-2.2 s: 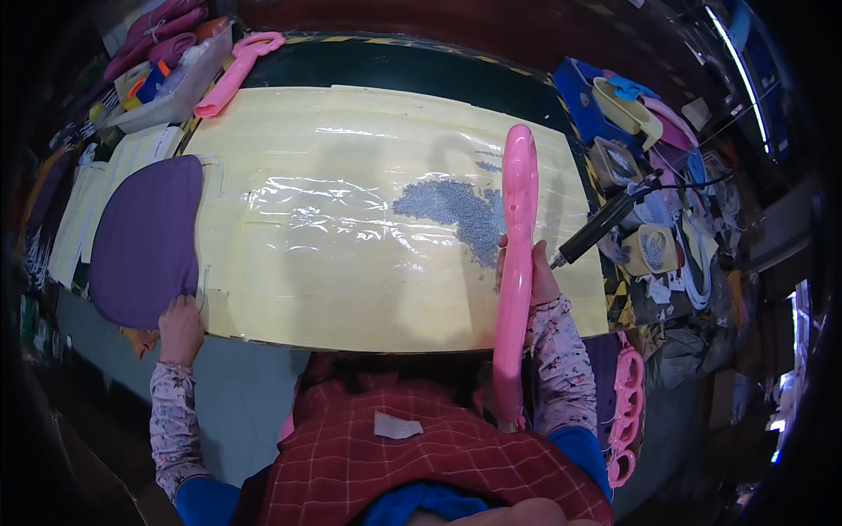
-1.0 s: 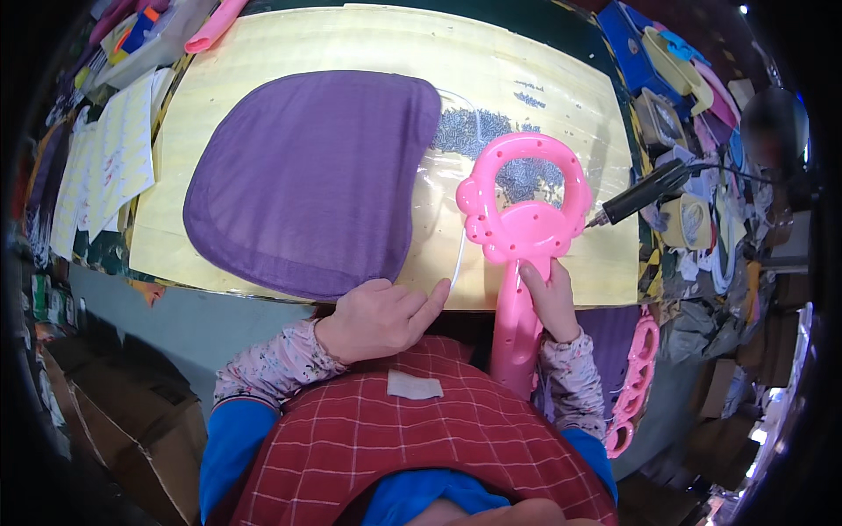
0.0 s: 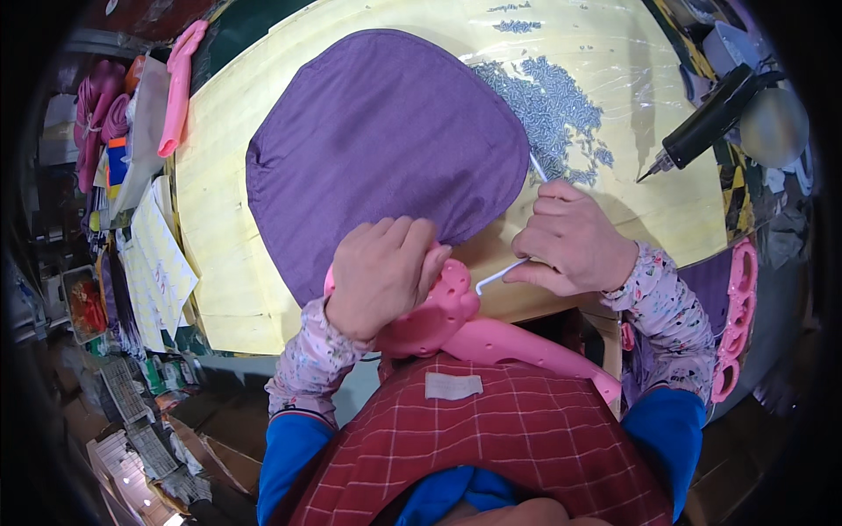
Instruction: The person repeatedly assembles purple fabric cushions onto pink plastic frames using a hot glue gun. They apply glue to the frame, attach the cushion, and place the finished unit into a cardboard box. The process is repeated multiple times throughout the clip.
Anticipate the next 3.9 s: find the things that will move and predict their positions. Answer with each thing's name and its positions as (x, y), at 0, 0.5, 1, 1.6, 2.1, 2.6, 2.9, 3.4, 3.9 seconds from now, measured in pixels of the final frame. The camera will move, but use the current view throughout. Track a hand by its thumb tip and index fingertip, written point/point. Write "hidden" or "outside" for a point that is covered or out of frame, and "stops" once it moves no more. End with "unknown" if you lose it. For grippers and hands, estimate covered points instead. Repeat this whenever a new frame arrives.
purple fabric panel with white wire: (382, 151) (388, 139) (373, 135) (373, 135) (373, 135) (373, 135) (359, 152) stops
pink plastic frame with ring handle: (447, 326) (445, 329) (490, 282) stops
left hand: (440, 248)/(427, 236) (428, 221)/(416, 235) (550, 197)/(558, 189) (579, 181)/(581, 180) (577, 213)/(578, 212) (459, 229)/(467, 220) (399, 320)/(390, 311) (422, 325)/(427, 303) (438, 337)/(440, 302)
right hand: (512, 277)/(530, 251) (484, 264)/(500, 260) (599, 184)/(601, 180) (611, 193)/(613, 191) (617, 192)/(618, 191) (551, 210)/(551, 203) (538, 208)/(537, 201) (613, 186)/(605, 166) (721, 113)/(744, 105)

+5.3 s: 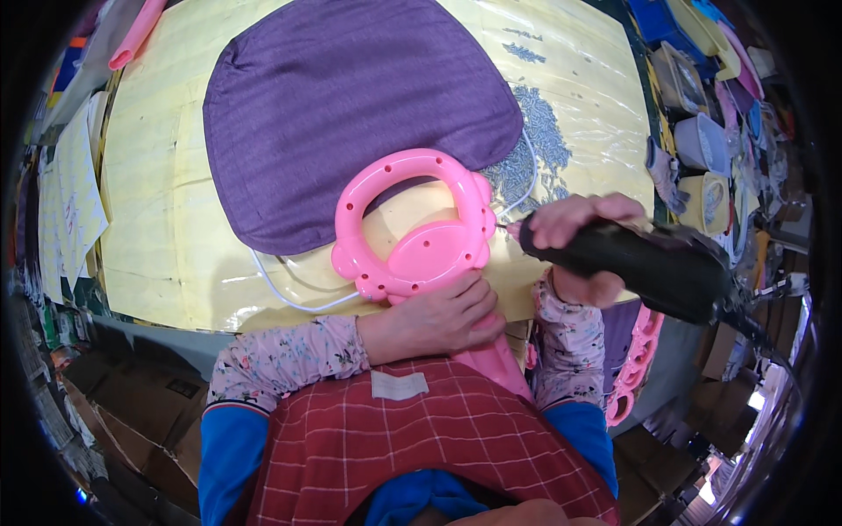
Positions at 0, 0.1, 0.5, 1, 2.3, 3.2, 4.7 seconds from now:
purple fabric panel with white wire: (349, 112) (349, 112) (349, 112) (349, 112) (349, 112) (558, 289) (616, 360)
pink plastic frame with ring handle: (447, 274) (447, 273) (465, 250) (459, 223) (440, 277) (598, 209) (662, 365)
black electric screwdriver: (625, 260) (615, 242) (527, 333) (420, 357) (669, 181) (711, 214) (711, 214)
left hand: (469, 326)/(498, 314) (467, 323)/(495, 311) (488, 312)/(496, 301) (494, 300)/(503, 289) (387, 286)/(357, 229) (395, 336)/(443, 295) (349, 215)/(375, 194)
right hand: (608, 298)/(593, 187) (585, 275)/(564, 176) (531, 400)/(500, 228) (430, 401)/(398, 268) (683, 158)/(668, 137) (502, 321)/(500, 289) (536, 399)/(538, 396)

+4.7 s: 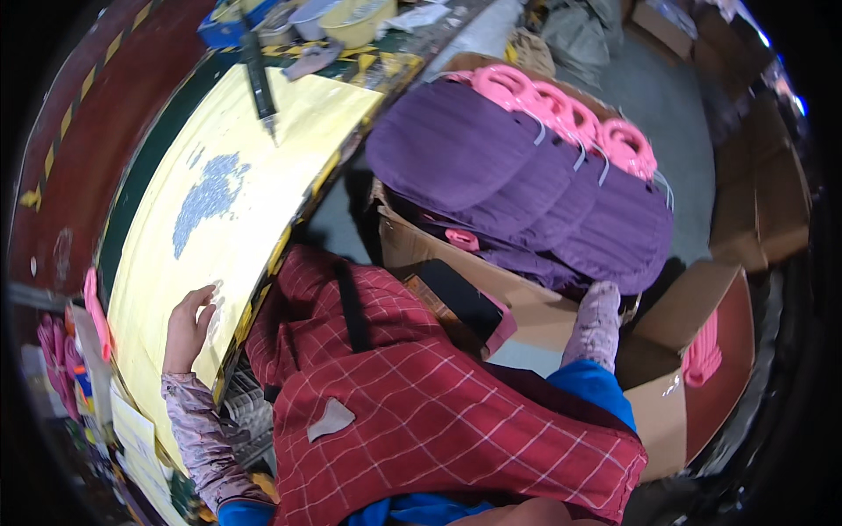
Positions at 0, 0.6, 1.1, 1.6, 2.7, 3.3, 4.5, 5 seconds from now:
black electric screwdriver: (258, 76) (258, 76) outside hidden hidden hidden hidden hidden
left hand: (211, 307)/(211, 287) (236, 371)/(220, 343) (261, 400)/(254, 379) (281, 390)/(278, 363) (170, 463)/(168, 472) (155, 456)/(137, 455) (237, 410)/(232, 389) (236, 395)/(228, 368)
right hand: (596, 278)/(597, 275) (390, 69)/(400, 50) outside outside (264, 349)/(274, 340) outside (442, 486)/(448, 478) (463, 509)/(464, 507)

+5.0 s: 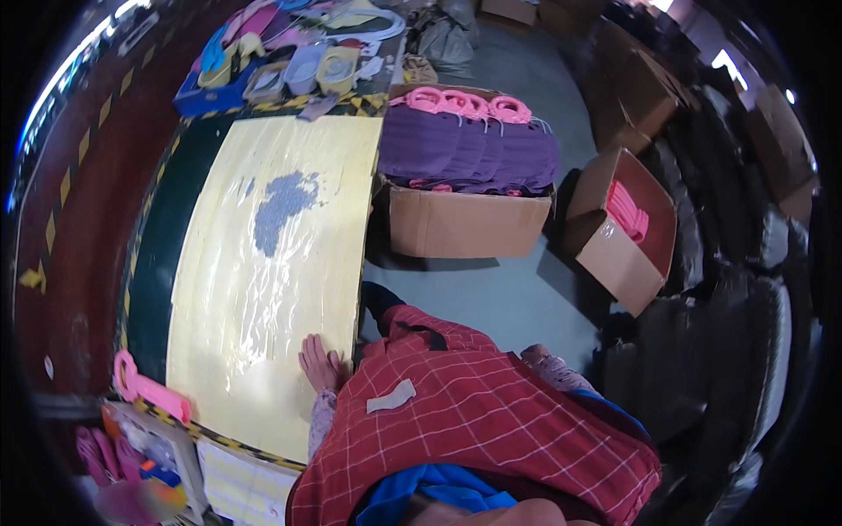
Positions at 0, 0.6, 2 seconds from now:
large cardboard box: (467, 204) (467, 204) (484, 174)
left hand: (331, 353)/(316, 337) (265, 331)/(256, 324) (369, 213)/(358, 214)
right hand: (518, 358)/(517, 359) (493, 295)/(491, 295) (588, 208)/(592, 211)

